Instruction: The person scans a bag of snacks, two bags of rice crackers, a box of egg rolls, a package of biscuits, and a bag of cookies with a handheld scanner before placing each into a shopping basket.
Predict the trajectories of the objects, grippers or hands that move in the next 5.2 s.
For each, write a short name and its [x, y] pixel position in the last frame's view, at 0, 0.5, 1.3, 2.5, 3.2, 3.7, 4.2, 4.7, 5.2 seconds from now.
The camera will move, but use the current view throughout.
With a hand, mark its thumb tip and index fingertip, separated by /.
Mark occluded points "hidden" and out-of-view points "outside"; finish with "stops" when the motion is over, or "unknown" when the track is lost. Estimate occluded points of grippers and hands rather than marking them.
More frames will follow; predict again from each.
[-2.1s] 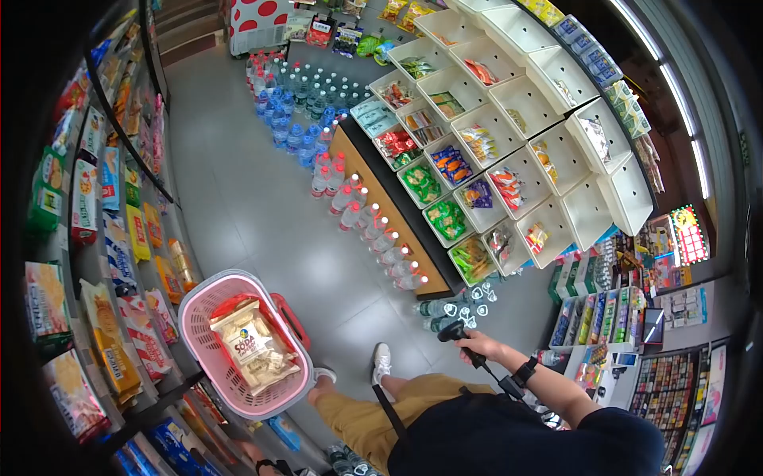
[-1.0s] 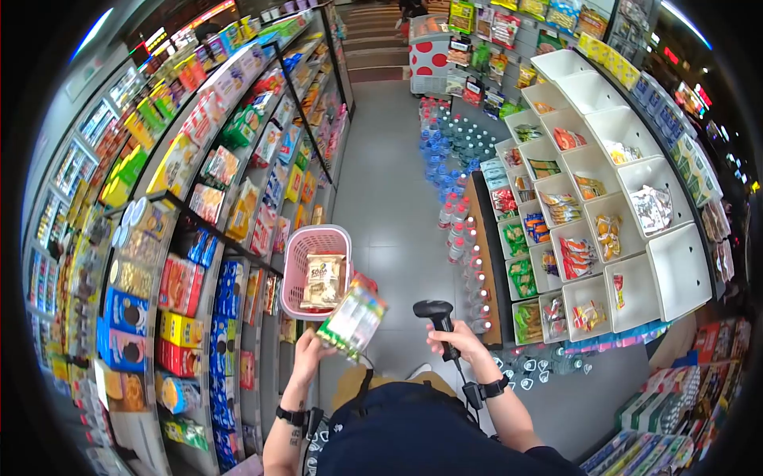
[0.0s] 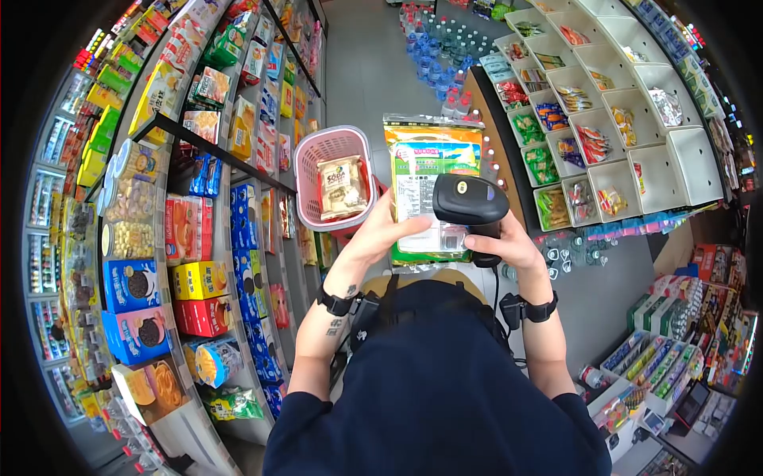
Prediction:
black handheld barcode scanner: [470, 202] [451, 227] [431, 210] [497, 160] [472, 152] [446, 164] [468, 210] [463, 220] [461, 211]
green and orange snack bag: [430, 188] [372, 164] [348, 173] [391, 218] [336, 180] stops
left hand: [420, 219]/[423, 180] [378, 187]/[369, 163] [368, 193]/[343, 173] [395, 229]/[383, 215] [345, 192]/[327, 177] [317, 207]/[308, 204] [283, 225]/[294, 241] [279, 236]/[285, 241] [291, 244]/[295, 242]
right hand: [468, 242]/[460, 201] [454, 262]/[455, 232] [452, 230]/[452, 234] [507, 165]/[503, 175] [480, 152]/[477, 167] [453, 161]/[453, 176] [473, 205]/[472, 221] [468, 216]/[466, 231] [465, 206]/[466, 221]

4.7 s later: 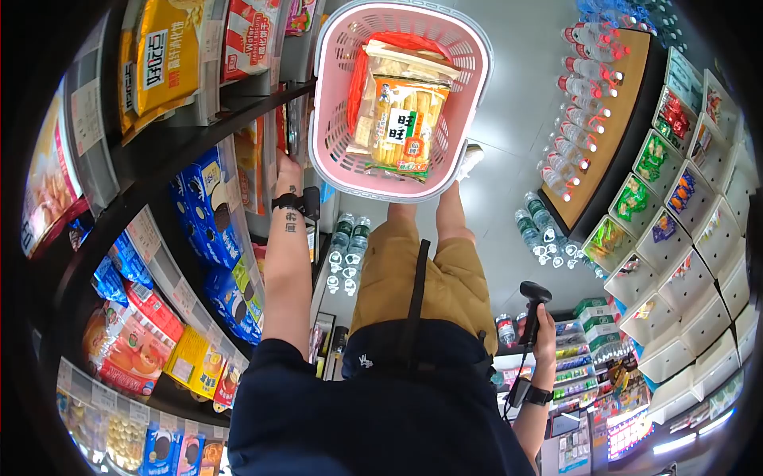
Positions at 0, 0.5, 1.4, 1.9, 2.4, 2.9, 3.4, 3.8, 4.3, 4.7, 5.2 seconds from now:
black handheld barcode scanner: [535, 295] [542, 293] [557, 372] [591, 438] [525, 466] outside [542, 442] outside outside outside outside
red rice cracker bag: hidden [297, 164] [437, 343] [532, 423] [472, 442] [458, 442] [484, 429] [405, 429] [383, 417] [372, 440] [383, 473]
red rice cracker bag: hidden [308, 160] [469, 319] [551, 433] [485, 458] [469, 470] [501, 436] [479, 465] [465, 412] [442, 452] outside
left hand: [270, 145]/[280, 143] [289, 179]/[296, 169] [435, 372]/[427, 337] [504, 430]/[498, 394] [456, 447]/[432, 419] [428, 460]/[452, 428] [464, 441]/[475, 413] [421, 439]/[439, 420] [427, 432]/[422, 418] [404, 437]/[398, 432] outside/[393, 475]
right hand: [543, 304]/[529, 308] [550, 303]/[537, 305] [542, 391]/[546, 372] [551, 442]/[575, 419] [496, 455]/[512, 449] outside [513, 440]/[529, 429] outside outside outside/[469, 470] outside/[468, 471]

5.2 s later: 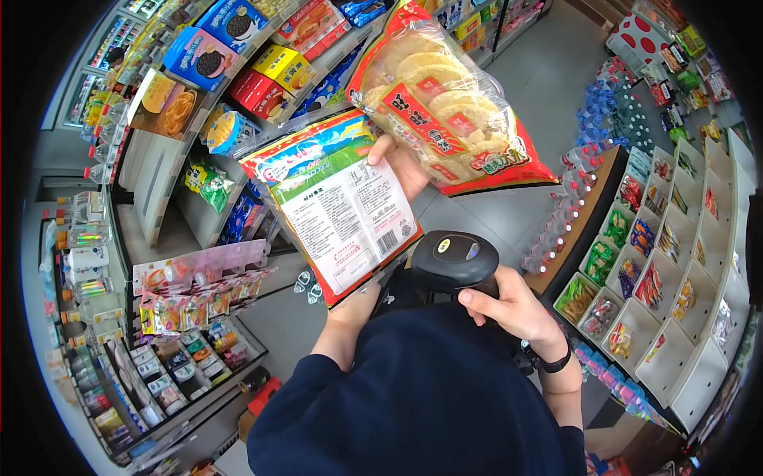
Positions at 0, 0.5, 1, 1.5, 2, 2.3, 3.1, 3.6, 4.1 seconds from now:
black handheld barcode scanner: [454, 263] [488, 283] [486, 279] [468, 282] [527, 240] [550, 247] [567, 241] [562, 211] [569, 172]
red rice cracker bag: [334, 205] [334, 206] [296, 260] [300, 266] [303, 218] [372, 206] [451, 206] [439, 142] [447, 92]
red rice cracker bag: [444, 106] [419, 125] [329, 193] [336, 198] [365, 190] [416, 200] [481, 198] [447, 119] [460, 79]
left hand: [361, 162]/[374, 162] [380, 274]/[368, 255] [377, 286]/[369, 273] [378, 288]/[374, 269] [394, 257]/[394, 238] [401, 247]/[410, 240] [437, 191]/[445, 191] [435, 133]/[426, 123] [446, 86]/[441, 80]
right hand: [460, 295]/[459, 291] [495, 329]/[485, 284] [507, 323]/[494, 308] [500, 317]/[472, 311] [540, 270]/[525, 270] [554, 258]/[547, 264] [569, 242]/[565, 254] [565, 212]/[560, 224] [570, 173]/[562, 184]

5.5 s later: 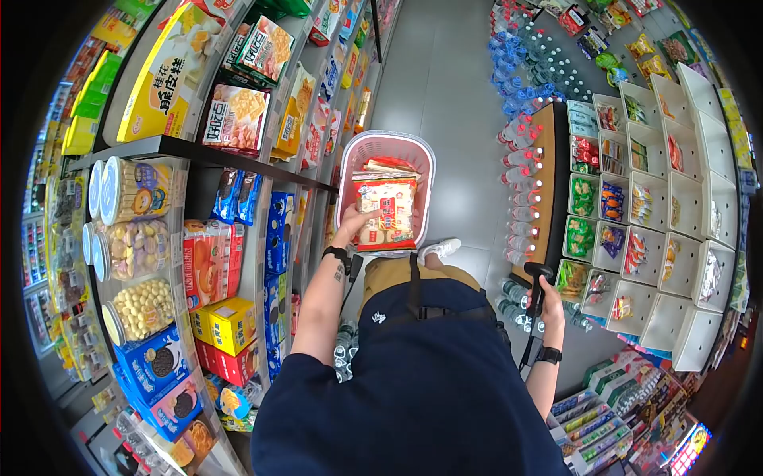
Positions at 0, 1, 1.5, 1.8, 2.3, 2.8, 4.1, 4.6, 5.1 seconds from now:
black handheld barcode scanner: [538, 273] [536, 263] [534, 269] [531, 264] [532, 262] [530, 256] [515, 287] [534, 226] [556, 213]
red rice cracker bag: [385, 212] [350, 195] [351, 198] [350, 197] [357, 189] [352, 202] stops
red rice cracker bag: [387, 188] [362, 195] [361, 199] [360, 197] [366, 189] [363, 203] stops
left hand: [379, 212]/[367, 204] [363, 201]/[336, 194] [364, 207]/[339, 193] [355, 205]/[338, 192] [365, 196]/[345, 179] outside [471, 448]/[491, 437] [596, 411]/[598, 410] [652, 393]/[650, 382]
right hand: [543, 275]/[533, 282] [541, 266]/[531, 273] [539, 270]/[529, 278] [537, 266]/[527, 275] [537, 264]/[529, 274] [536, 259]/[529, 269] [517, 289]/[514, 298] [540, 230]/[539, 239] [558, 217]/[558, 223]

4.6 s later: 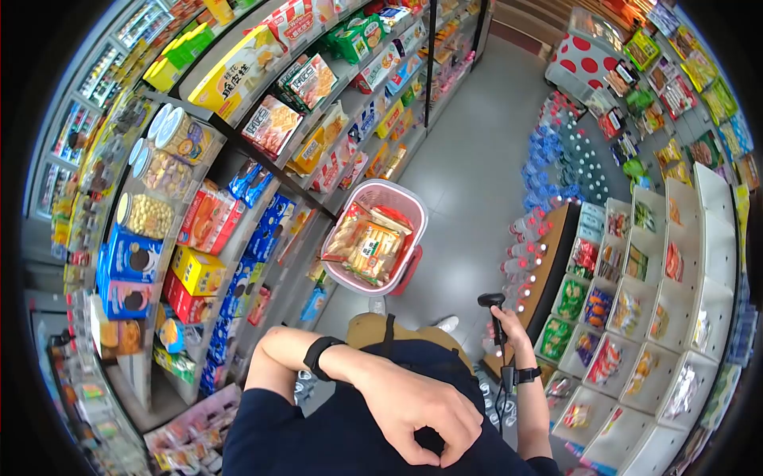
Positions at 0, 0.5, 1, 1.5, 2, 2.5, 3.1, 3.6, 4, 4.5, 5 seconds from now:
black handheld barcode scanner: [491, 302] [521, 297] [498, 342] [493, 360] [505, 355] [500, 355] [511, 362] [506, 367] [514, 368] [502, 363] [468, 334]
left hand: [434, 461]/[436, 460] outside/[543, 475] outside outside outside outside [403, 439]/[403, 442] [394, 423]/[393, 421] [397, 425]/[396, 426] [395, 424]/[395, 423] [391, 427]/[388, 429]
right hand: [494, 306]/[494, 316] [521, 301]/[521, 309] [499, 345]/[503, 349] [495, 363]/[500, 366] [504, 357]/[508, 360] [500, 360]/[505, 362] [510, 366]/[515, 367] [506, 371]/[510, 372] [514, 372]/[518, 374] [502, 366]/[508, 368] [469, 338]/[477, 339]

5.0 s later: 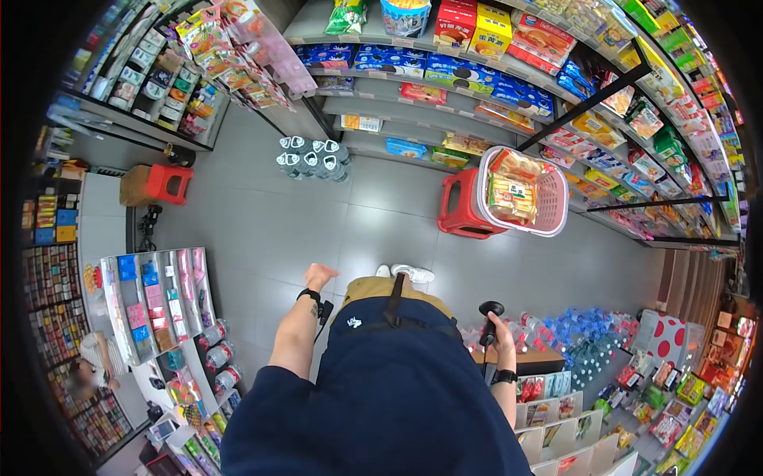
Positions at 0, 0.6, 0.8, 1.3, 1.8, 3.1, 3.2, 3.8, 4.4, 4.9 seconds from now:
black handheld barcode scanner: [491, 311] [470, 295] [437, 313] [354, 318] [321, 298] [324, 292] [325, 292] [359, 305] [365, 303] [375, 298]
white and yellow egg roll box: [361, 123] [361, 123] [361, 123] [361, 123] [365, 122] [366, 127] [368, 128] [364, 161] [381, 168] [384, 167]
left hand: [337, 274]/[330, 272] [339, 189]/[333, 185] [343, 169]/[338, 164] [343, 147]/[336, 144] [354, 119]/[349, 113] [351, 122]/[352, 123] [352, 125]/[355, 127] [346, 153]/[349, 156] [366, 159]/[366, 161] [368, 157]/[370, 159]
right hand: [490, 313]/[487, 321] [470, 296]/[465, 304] [438, 312]/[429, 317] [350, 321]/[345, 323] [318, 300]/[315, 302] [318, 295]/[315, 297] [320, 294]/[317, 296] [353, 307]/[349, 307] [360, 305]/[354, 304] [370, 301]/[364, 301]

